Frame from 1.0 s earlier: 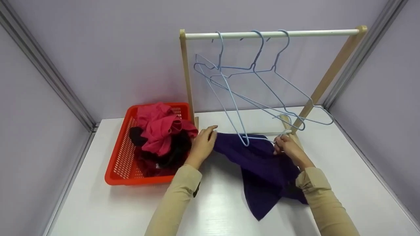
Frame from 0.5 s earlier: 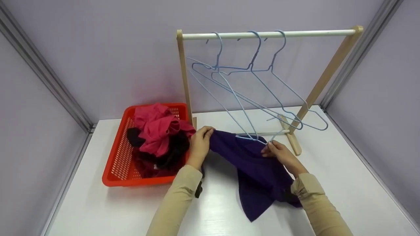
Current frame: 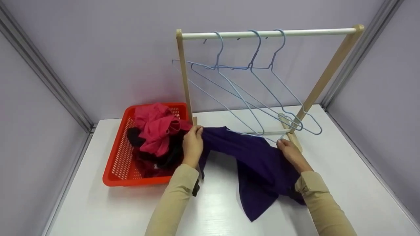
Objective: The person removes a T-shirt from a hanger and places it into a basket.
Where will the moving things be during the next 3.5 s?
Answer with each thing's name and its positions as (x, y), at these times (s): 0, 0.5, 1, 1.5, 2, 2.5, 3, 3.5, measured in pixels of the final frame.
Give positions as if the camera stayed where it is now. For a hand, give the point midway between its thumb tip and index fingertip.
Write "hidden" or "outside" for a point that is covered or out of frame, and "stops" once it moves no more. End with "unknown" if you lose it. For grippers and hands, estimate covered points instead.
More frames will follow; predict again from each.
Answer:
purple T-shirt: (259, 166) (259, 164) (261, 167) (252, 172) (246, 171) (246, 174) stops
pale blue wire hanger: (268, 141) (271, 139) (269, 129) (262, 127) (260, 127) (262, 129) (274, 128) (291, 124)
left hand: (204, 127) (200, 130) (207, 132) (242, 142) (261, 160) (254, 159) (257, 167) (244, 182)
right hand: (277, 143) (281, 142) (281, 139) (274, 135) (269, 134) (264, 132) (278, 126) (295, 110)

